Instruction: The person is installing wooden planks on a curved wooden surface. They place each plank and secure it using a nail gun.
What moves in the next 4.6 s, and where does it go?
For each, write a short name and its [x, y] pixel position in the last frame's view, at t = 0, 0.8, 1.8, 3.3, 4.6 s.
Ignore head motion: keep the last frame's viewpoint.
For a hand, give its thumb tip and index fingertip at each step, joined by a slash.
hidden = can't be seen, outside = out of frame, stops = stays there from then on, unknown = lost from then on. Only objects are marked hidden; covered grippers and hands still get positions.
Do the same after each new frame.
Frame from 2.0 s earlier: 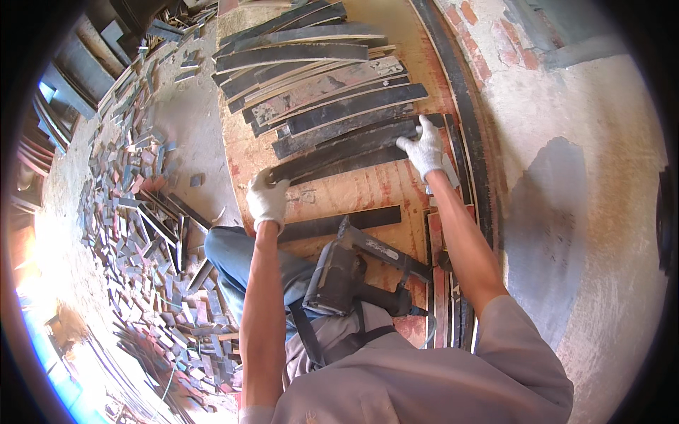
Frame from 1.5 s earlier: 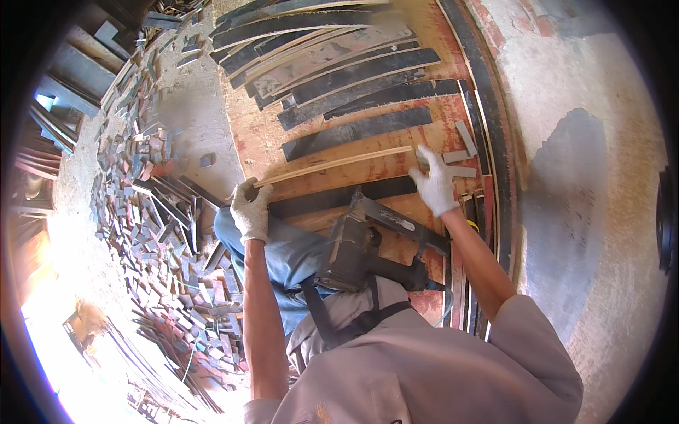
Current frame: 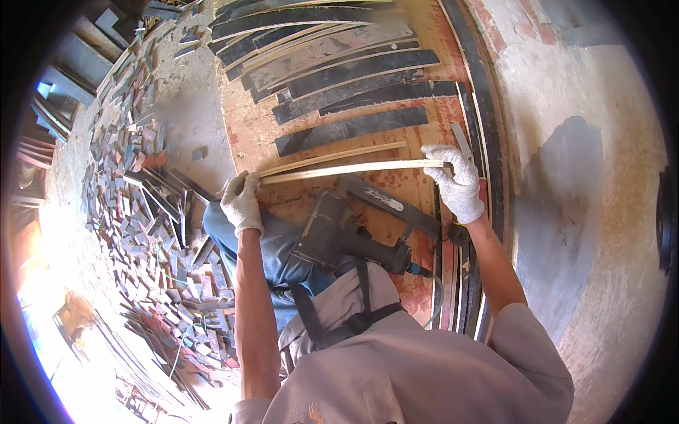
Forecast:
black plywood plank: [345, 169] [334, 167] [339, 173] [333, 163] [331, 155]
left hand: [252, 175]/[246, 173] [243, 179]/[242, 176] [254, 180]/[248, 180] [258, 193]/[249, 186] [256, 195]/[245, 190]
right hand: [427, 168]/[430, 155] [409, 148]/[408, 146] [412, 164]/[412, 155] [406, 151]/[409, 142] [404, 150]/[408, 143]

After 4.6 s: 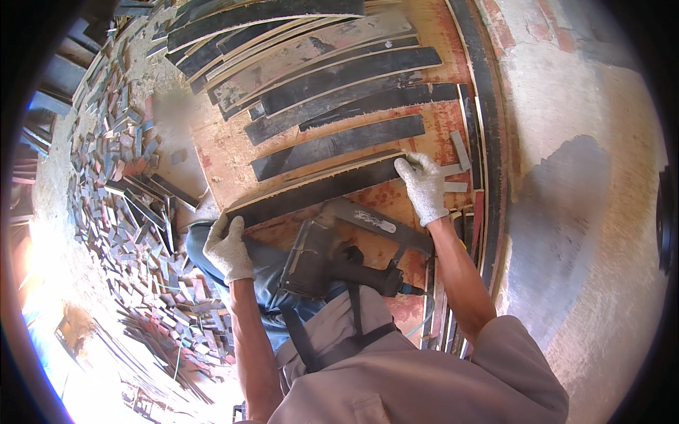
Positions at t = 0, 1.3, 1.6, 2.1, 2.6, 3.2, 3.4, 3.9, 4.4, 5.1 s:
pneumatic nail gun: [329, 258] [339, 251] [406, 256] [461, 191] [457, 194] [427, 197] [424, 197] [426, 202] [431, 213] [410, 223]
dark plywood plank: [313, 177] [329, 169] [324, 170] [325, 169] [321, 169] [312, 172] [312, 171] [309, 178] [346, 171] [348, 167]
black plywood plank: [315, 191] [329, 185] [326, 184] [325, 184] [324, 184] [320, 187] [320, 187] [314, 191] [351, 188] [356, 182]
left hand: [237, 218]/[226, 212] [319, 183]/[316, 178] [321, 182]/[316, 178] [320, 182]/[315, 179] [320, 180]/[316, 177] [324, 179]/[319, 176] [323, 179]/[317, 176] [237, 199]/[243, 213] [278, 200]/[282, 198] [281, 198]/[289, 193]
right hand: [397, 162]/[401, 153] [337, 284]/[351, 235] [398, 287]/[407, 245] [448, 225]/[456, 242] [442, 229]/[438, 231] [414, 236]/[411, 247] [410, 234]/[402, 225] [416, 233]/[417, 253] [413, 246]/[409, 252] [392, 257]/[392, 248]

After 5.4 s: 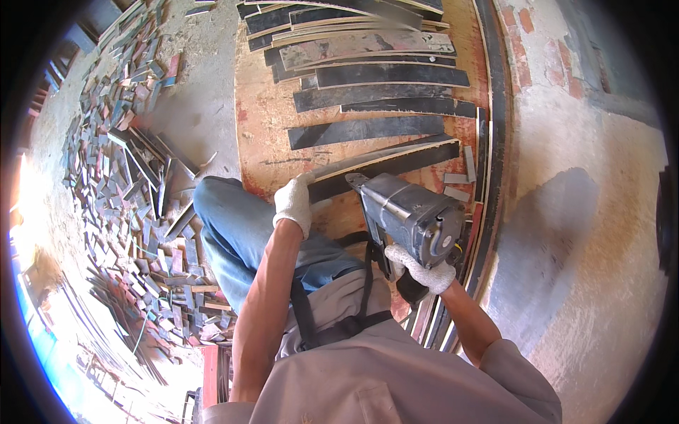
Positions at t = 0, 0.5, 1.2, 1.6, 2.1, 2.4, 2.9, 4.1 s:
pneumatic nail gun: [407, 219] [395, 223] [346, 236] stops
dark plywood plank: [373, 154] [377, 152] [185, 172] [199, 147] stops
black plywood plank: [378, 167] [381, 165] [189, 192] [187, 154] stops
blue-black plywood plank: [366, 128] [366, 128] [366, 128] [366, 128] [357, 150] [340, 155] stops
rough-edged black plank: [410, 105] [410, 105] [410, 105] [410, 105] [401, 126] [348, 142] [341, 137] [347, 136]
left hand: [309, 174]/[314, 173] [313, 171]/[320, 171] [131, 183]/[130, 182] [299, 149]/[289, 113] [275, 165]/[269, 157] [263, 174]/[255, 164] [268, 169]/[258, 158] [259, 162]/[246, 148]
right hand: [387, 252]/[390, 244] [376, 259]/[378, 240] [372, 249]/[375, 222] [462, 120]/[460, 95] [468, 143]/[472, 134] [428, 145]/[429, 136] [413, 142]/[418, 130] [433, 139]/[427, 147]

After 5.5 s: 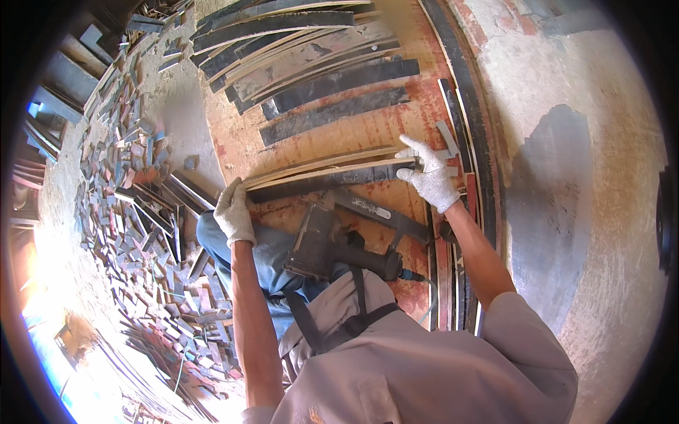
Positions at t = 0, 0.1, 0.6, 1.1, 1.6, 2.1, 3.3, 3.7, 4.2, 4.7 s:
blue-black plywood plank: [320, 163] [320, 163] [323, 162] [320, 162] [320, 144] [339, 181] [324, 183] stops
left hand: [240, 187]/[237, 180] [240, 186]/[238, 179] [252, 190]/[240, 180] [254, 190]/[242, 180] [255, 188]/[244, 181] [251, 192]/[249, 198] [250, 203]/[239, 199] stops
right hand: [399, 171]/[399, 151] [399, 172]/[396, 154] [396, 165]/[389, 152] [387, 138]/[403, 129] [386, 114]/[385, 113] [415, 150]/[415, 142] [396, 158]/[399, 150] [397, 161]/[400, 153] [397, 159]/[399, 152] [396, 155]/[400, 152]

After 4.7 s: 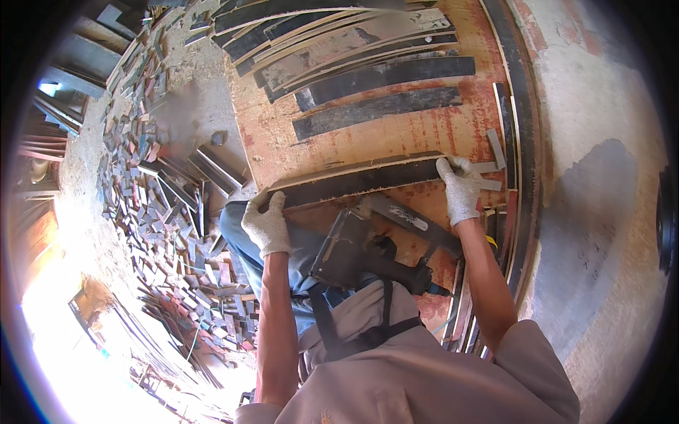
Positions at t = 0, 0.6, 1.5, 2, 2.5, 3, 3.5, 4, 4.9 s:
pneumatic nail gun: [361, 249] [361, 249] [372, 249] [497, 203] [501, 199] [480, 200] [462, 199] [457, 198] [455, 208]
blue-black plywood plank: [359, 181] [360, 178] [363, 177] [364, 175] [364, 177] [362, 177] [363, 177] [354, 176] [397, 177]
rough-edged black plank: [354, 167] [359, 164] [363, 162] [366, 161] [365, 163] [363, 163] [362, 163] [354, 162] [394, 162]
left hand: [279, 194]/[269, 190] [341, 175]/[327, 159] [351, 173]/[346, 168] [352, 172]/[348, 170] [355, 174]/[349, 173] [354, 173]/[349, 171] [356, 172]/[349, 170] [290, 171]/[269, 177] [322, 184]/[326, 182]
right hand: [440, 160]/[444, 156] [438, 158]/[441, 156] [375, 276]/[397, 224] [478, 234]/[479, 252] [482, 227]/[477, 222] [460, 234]/[455, 238] [442, 235]/[439, 247] [436, 228]/[436, 242] [434, 246]/[434, 250]

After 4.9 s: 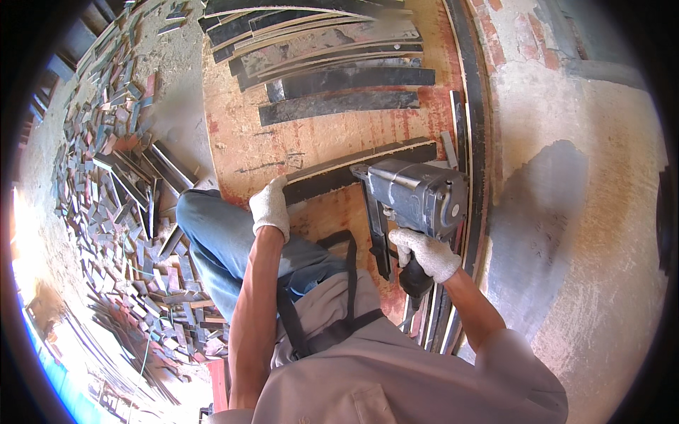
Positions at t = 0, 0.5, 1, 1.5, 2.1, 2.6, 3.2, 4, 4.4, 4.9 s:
pneumatic nail gun: [412, 199] [402, 200] [395, 206] [383, 206] [336, 234] [324, 234] stops
blue-black plywood plank: [354, 173] [361, 164] [362, 162] [363, 159] [274, 170] [239, 163] [193, 154] stops
rough-edged black plank: [352, 159] [357, 153] [359, 150] [358, 148] [269, 150] [226, 155] [173, 164] stops
smooth dark plywood plank: [352, 78] [352, 78] [352, 78] [352, 78] [352, 78] [352, 78] [312, 151] [306, 152] stops
worn grey plywood plank: [338, 104] [338, 104] [338, 104] [338, 104] [338, 104] [338, 104] [338, 104] [338, 104] [332, 114] [343, 123]
left hand: [281, 177]/[284, 177] [292, 176]/[299, 178] [294, 172]/[304, 178] [295, 173]/[303, 177] [196, 180]/[195, 173] [185, 180]/[170, 172] [232, 167]/[220, 158] [232, 181]/[232, 167] [234, 180]/[227, 166] [226, 176]/[215, 176]
right hand: [393, 235]/[392, 239] [383, 239]/[384, 242] [376, 241]/[378, 239] [367, 245]/[369, 239] [346, 260]/[360, 219] [425, 90]/[426, 63] [390, 145]/[387, 132] [413, 112]/[413, 90] [409, 122]/[411, 111] [429, 127]/[427, 120]

